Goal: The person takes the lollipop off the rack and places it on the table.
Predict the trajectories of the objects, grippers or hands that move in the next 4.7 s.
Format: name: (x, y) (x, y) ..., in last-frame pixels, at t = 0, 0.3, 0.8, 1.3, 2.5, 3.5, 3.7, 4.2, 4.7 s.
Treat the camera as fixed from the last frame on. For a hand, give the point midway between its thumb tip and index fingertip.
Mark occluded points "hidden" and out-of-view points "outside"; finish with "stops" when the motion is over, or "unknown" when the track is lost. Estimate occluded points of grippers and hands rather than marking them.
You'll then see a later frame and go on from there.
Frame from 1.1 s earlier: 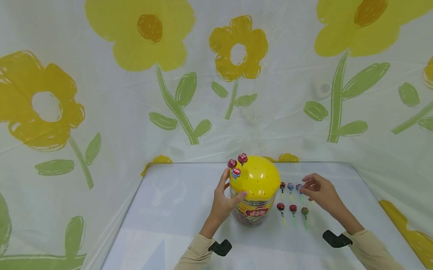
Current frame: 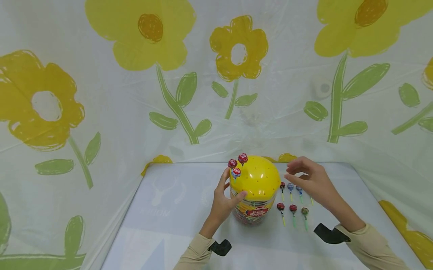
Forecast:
red lollipop with yellow stick: (243, 159) (243, 159) (243, 159) (242, 158) (259, 152) (288, 161) (293, 165) (305, 177) (315, 190)
right hand: (285, 173) (277, 169) (260, 163) (243, 159) (259, 152) (288, 163) (292, 166) (304, 177) (315, 190)

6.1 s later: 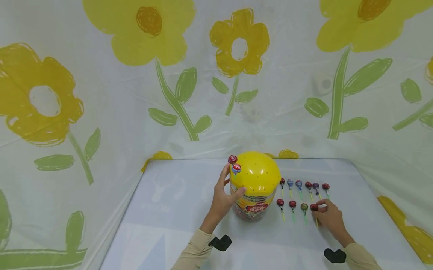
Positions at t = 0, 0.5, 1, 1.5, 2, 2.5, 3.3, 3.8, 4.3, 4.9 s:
blue and red lollipop: (236, 169) (236, 169) (236, 169) (236, 169) (236, 169) (236, 169) (235, 168) (244, 163) (267, 158) (294, 160)
right hand: (316, 211) (315, 200) (305, 179) (292, 171) (269, 167) (242, 170) (232, 169) (242, 164) (264, 159) (291, 162)

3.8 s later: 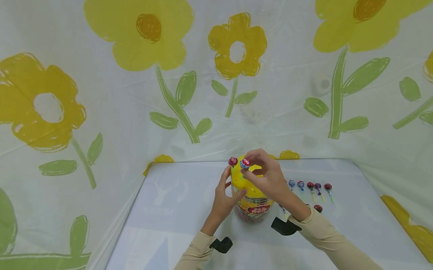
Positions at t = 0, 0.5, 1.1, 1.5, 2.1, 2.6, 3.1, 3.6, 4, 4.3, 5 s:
blue and red lollipop: (245, 164) (268, 160) (295, 160) (305, 169) (318, 183) (326, 197) (328, 207) (326, 210) stops
right hand: (242, 166) (265, 161) (292, 163) (303, 171) (316, 184) (324, 198) (328, 208) (328, 212) (328, 211) (328, 206) (311, 173)

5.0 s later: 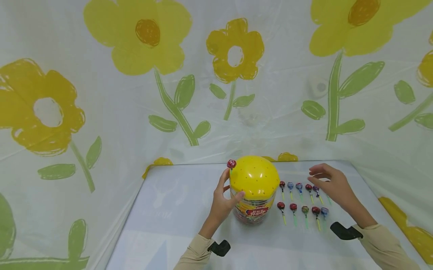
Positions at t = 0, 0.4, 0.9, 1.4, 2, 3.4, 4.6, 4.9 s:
red lollipop with green stick: (231, 164) (231, 164) (231, 164) (231, 164) (231, 164) (286, 155) (324, 180) (330, 189)
right hand: (309, 175) (296, 169) (276, 166) (249, 164) (230, 165) (285, 157) (324, 181) (330, 189)

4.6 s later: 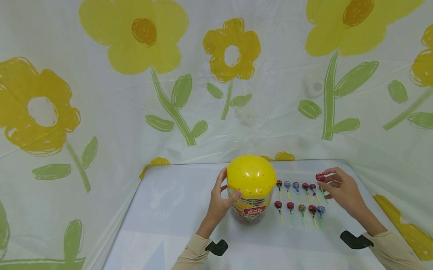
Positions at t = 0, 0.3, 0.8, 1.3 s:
red lollipop with green stick: (320, 178) (326, 187) (333, 201) (331, 210)
right hand: (320, 180) (326, 188) (334, 202) (333, 212)

